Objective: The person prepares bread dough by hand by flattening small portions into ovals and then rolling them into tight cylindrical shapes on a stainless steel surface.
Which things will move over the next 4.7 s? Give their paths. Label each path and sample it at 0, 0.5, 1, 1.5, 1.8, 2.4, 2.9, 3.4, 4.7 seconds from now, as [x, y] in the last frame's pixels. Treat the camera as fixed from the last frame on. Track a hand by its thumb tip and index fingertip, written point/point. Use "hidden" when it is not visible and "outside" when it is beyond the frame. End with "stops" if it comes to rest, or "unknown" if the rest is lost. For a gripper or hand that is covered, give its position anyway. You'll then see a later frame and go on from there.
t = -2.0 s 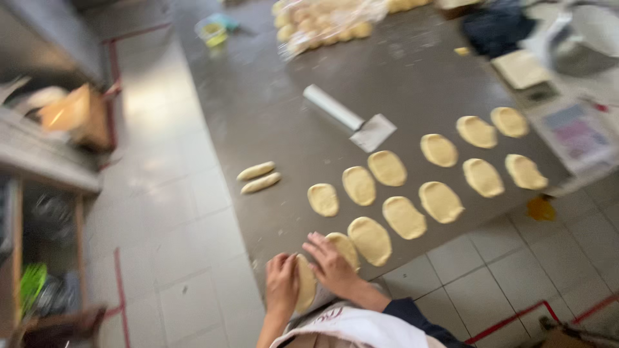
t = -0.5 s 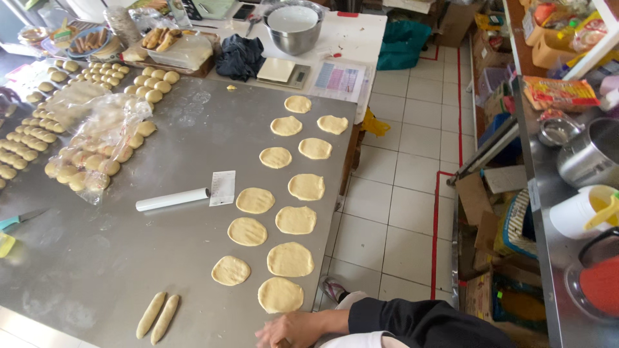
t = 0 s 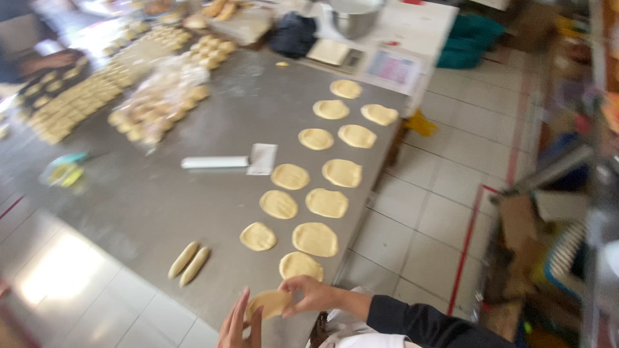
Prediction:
pale dough piece: [269, 304] [226, 304] [210, 314] [211, 307] [207, 312] [213, 303] [212, 311] [210, 309] [219, 314]
left hand: [262, 296]/[247, 275] [211, 319]/[193, 310] [201, 347]/[188, 343] [192, 338]/[186, 339] [194, 329]/[189, 329] [205, 307]/[202, 304] [211, 333]/[185, 336] [218, 318]/[200, 322] [236, 334]/[218, 321]
right hand: [285, 318]/[279, 303] [240, 293]/[239, 282] [227, 308]/[222, 303] [224, 285]/[217, 277] [212, 294]/[209, 294] [209, 299]/[202, 298] [229, 301]/[216, 290] [221, 314]/[210, 302] [237, 327]/[223, 319]

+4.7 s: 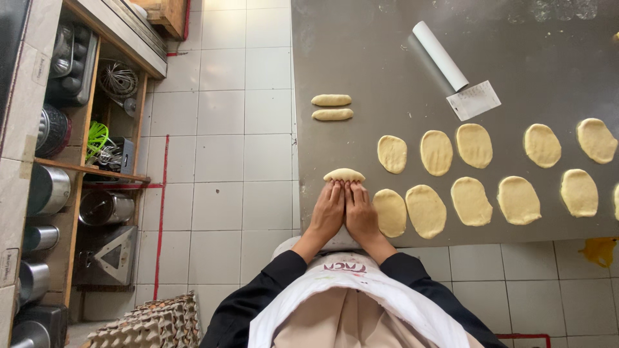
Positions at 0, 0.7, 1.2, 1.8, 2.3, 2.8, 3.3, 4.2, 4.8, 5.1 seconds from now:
pale dough piece: [344, 176] [345, 188] [343, 189] [340, 202] [336, 130] [338, 133] [333, 126] stops
pale dough piece: [389, 213] [389, 213] [389, 213] [389, 213] [389, 213] [389, 213] [397, 209] [405, 219] [361, 194] [359, 198]
left hand: [341, 201]/[342, 181] [339, 199]/[341, 178] [338, 199]/[334, 178] [334, 207]/[337, 188] [326, 130]/[319, 124] [330, 137]/[323, 130] [397, 196]/[397, 178] [404, 226]/[408, 222] [333, 212]/[335, 202] [351, 194]/[348, 176]
right hand: [348, 199]/[347, 184] [350, 196]/[349, 167] [349, 200]/[348, 172] [345, 208]/[343, 187] [354, 130]/[357, 119] [367, 134]/[370, 126] [419, 209]/[421, 200] [400, 227]/[405, 215] [376, 217]/[377, 201] [368, 192]/[371, 178]

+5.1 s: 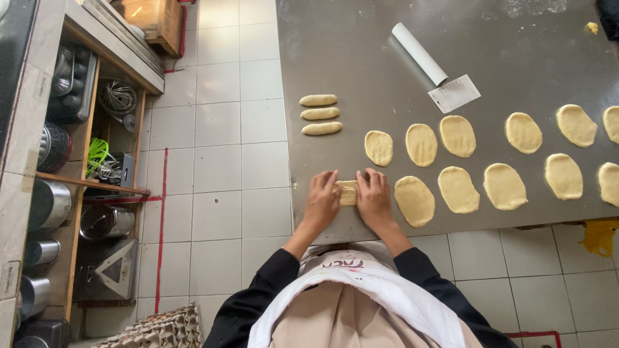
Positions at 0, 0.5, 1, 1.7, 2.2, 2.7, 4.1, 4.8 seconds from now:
pale dough piece: [347, 192] [347, 192] [343, 195] [339, 194] [341, 194] [340, 197] [342, 206] [343, 233]
left hand: [339, 189]/[335, 172] [348, 212]/[344, 197] [328, 201]/[325, 187] [340, 217]/[336, 198] [339, 204]/[336, 185] [340, 221]/[336, 201] [336, 218]/[328, 201] [335, 242]/[337, 224]
right hand: [356, 186]/[358, 173] [351, 207]/[349, 192] [361, 200]/[367, 183] [345, 212]/[349, 196] [343, 202]/[347, 187] [345, 219]/[350, 203] [347, 221]/[352, 203] [346, 240]/[339, 215]

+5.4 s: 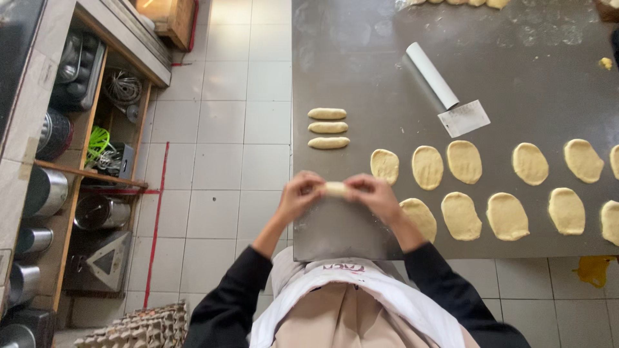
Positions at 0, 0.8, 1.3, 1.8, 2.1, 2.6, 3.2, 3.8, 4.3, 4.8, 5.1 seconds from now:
pale dough piece: [335, 189] [335, 154] stops
pale dough piece: [384, 165] [384, 165] [393, 179] [404, 191] [391, 203] [351, 212] [350, 211] [353, 208] [351, 211] [351, 216] [351, 217]
left hand: [322, 193]/[322, 184] [348, 151]/[345, 138] [395, 168]/[392, 165] [401, 178]/[404, 175] [381, 187]/[381, 179] [335, 201]/[337, 186] [348, 231]/[348, 211] [349, 228]/[346, 208] [346, 226]/[347, 205] [347, 239]/[345, 219] [345, 241]/[347, 220]
right hand: [348, 195]/[345, 185] [388, 150]/[391, 137] [416, 198]/[420, 186] [392, 204]/[422, 175] [388, 206]/[386, 194] [368, 210]/[373, 189] [352, 231]/[354, 212] [351, 227]/[358, 209] [348, 228]/[353, 208] [348, 236]/[354, 220] [349, 237]/[352, 218]

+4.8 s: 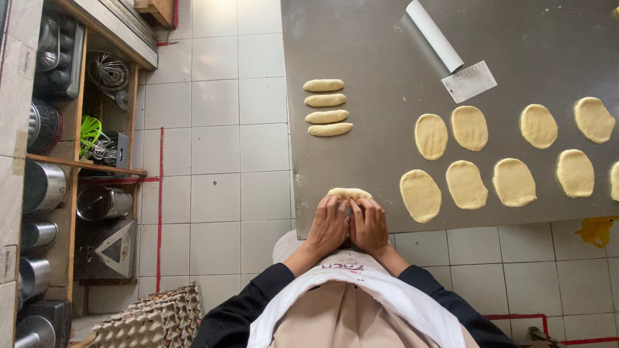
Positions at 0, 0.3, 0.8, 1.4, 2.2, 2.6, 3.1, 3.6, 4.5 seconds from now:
pale dough piece: [349, 194] [349, 195] [348, 197] [352, 201] [348, 223] [345, 201] [329, 150] [328, 144] [330, 142]
left hand: [347, 218]/[344, 198] [345, 220]/[346, 198] [345, 222]/[345, 201] [348, 210]/[348, 184] [340, 230]/[347, 212] [338, 210]/[341, 196] [319, 148]/[315, 143] [312, 142]/[309, 143] [420, 182]/[418, 164]
right hand: [348, 215]/[353, 198] [349, 216]/[351, 196] [348, 220]/[352, 200] [350, 216]/[358, 185] [352, 230]/[351, 211] [354, 209]/[351, 188] [339, 150]/[342, 145] [345, 139]/[349, 140] [444, 205]/[450, 196]

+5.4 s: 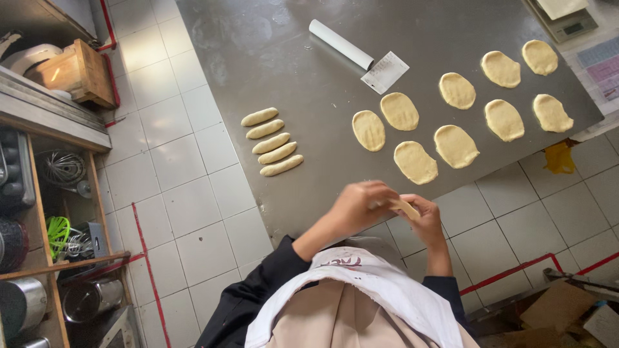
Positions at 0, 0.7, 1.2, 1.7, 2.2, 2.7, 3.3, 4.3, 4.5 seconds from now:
pale dough piece: [404, 207] [318, 195] [318, 197] [316, 193] [312, 188] [314, 193] hidden [314, 201] [313, 197]
left hand: [392, 210]/[395, 198] [297, 193]/[294, 187] [319, 189]/[308, 183] [315, 186]/[313, 179] [322, 204]/[314, 188] [313, 197]/[311, 185] [319, 197]/[314, 182] [323, 222]/[318, 204] [322, 223]/[317, 205]
right hand: [394, 208]/[395, 195] [346, 175]/[343, 164] [322, 185]/[327, 180] [325, 181]/[320, 175] [327, 200]/[323, 187] [327, 196]/[326, 186] [320, 193]/[317, 180] [324, 217]/[321, 201] [324, 219]/[320, 202]

